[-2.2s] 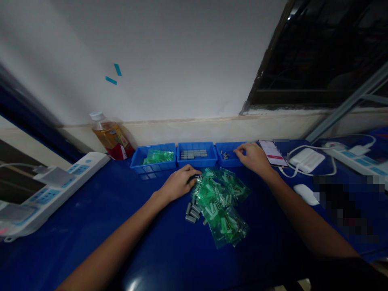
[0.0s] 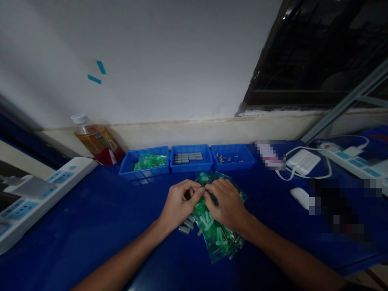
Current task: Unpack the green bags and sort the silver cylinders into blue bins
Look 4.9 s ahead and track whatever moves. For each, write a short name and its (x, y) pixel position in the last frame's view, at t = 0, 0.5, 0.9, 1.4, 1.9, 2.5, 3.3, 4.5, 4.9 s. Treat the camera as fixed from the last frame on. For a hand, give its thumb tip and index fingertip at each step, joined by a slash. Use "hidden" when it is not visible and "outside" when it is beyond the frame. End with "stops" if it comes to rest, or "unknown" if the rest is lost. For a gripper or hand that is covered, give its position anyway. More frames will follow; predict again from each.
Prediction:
small silver screw: (204, 188) (204, 188) (229, 150) hidden hidden hidden hidden hidden hidden
small silver screw: hidden hidden hidden hidden hidden hidden (194, 182) (195, 189) (234, 151)
left hand: (203, 189)/(203, 192) (201, 188)/(200, 197) (191, 191)/(193, 193) (187, 187)/(188, 188) (189, 188)/(193, 186) (188, 185)/(193, 183) (192, 182)/(192, 177) (193, 190)/(196, 195) (189, 200)/(192, 195)
right hand: (207, 193)/(206, 193) (205, 192)/(203, 191) (231, 152)/(232, 153) (225, 152)/(229, 151) (194, 215)/(193, 203) (194, 210)/(196, 206) (195, 186)/(193, 185) (197, 190)/(195, 188) (235, 151)/(235, 153)

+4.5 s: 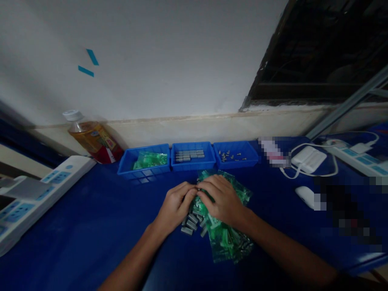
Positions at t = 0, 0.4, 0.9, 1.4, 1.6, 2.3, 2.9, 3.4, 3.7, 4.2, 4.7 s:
small silver screw: (198, 189) (237, 148) hidden hidden hidden hidden hidden hidden hidden hidden hidden
silver cylinder: hidden hidden (185, 199) (192, 196) (196, 199) (192, 154) (194, 155) (193, 157) hidden hidden hidden
small silver screw: hidden hidden hidden hidden hidden hidden (188, 191) (188, 189) (189, 179) (205, 175) (235, 147)
left hand: (196, 190)/(199, 195) (191, 200)/(195, 195) (183, 201)/(191, 193) (193, 196)/(191, 204) (195, 197)/(192, 208) (187, 197)/(188, 195) (186, 193)/(186, 193) (186, 191)/(186, 191) (187, 182)/(188, 183) (202, 172)/(202, 180) (197, 181)/(205, 176)
right hand: (200, 190)/(198, 188) (238, 148)/(239, 150) (234, 151)/(236, 151) (200, 204)/(198, 194) (197, 203)/(197, 199) (194, 162)/(195, 157) (194, 155)/(198, 156) (192, 158)/(199, 158) (193, 152)/(196, 156) (207, 178)/(202, 175) (238, 147)/(237, 148)

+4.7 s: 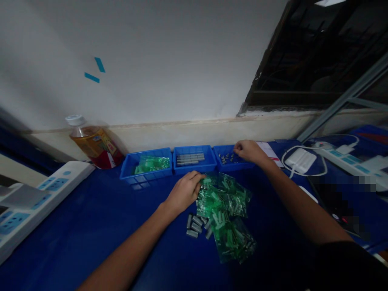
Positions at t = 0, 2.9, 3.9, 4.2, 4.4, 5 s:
silver cylinder: hidden (212, 185) (229, 172) (224, 180) (219, 197) (211, 182)
right hand: (236, 150)/(235, 151) (213, 189)/(212, 189) (230, 178)/(225, 168) (224, 183)/(225, 178) (221, 198)/(224, 192) (214, 190)/(211, 186)

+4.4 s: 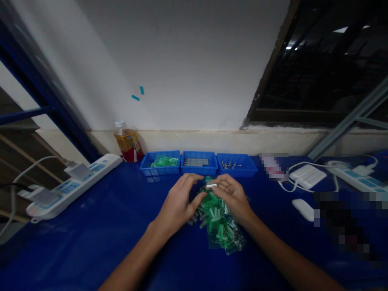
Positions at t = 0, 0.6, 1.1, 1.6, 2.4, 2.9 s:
silver cylinder: (212, 186) (208, 176) (205, 161) (204, 158) (218, 128) (223, 126)
left hand: (203, 192)/(204, 181) (205, 174)/(206, 179) (187, 211)/(178, 208) (184, 198)/(185, 195) (206, 147)/(208, 144) (205, 165)/(206, 162)
right hand: (212, 186)/(216, 184) (209, 182)/(206, 179) (207, 163)/(208, 164) (203, 160)/(206, 160) (222, 131)/(220, 131) (226, 128)/(225, 129)

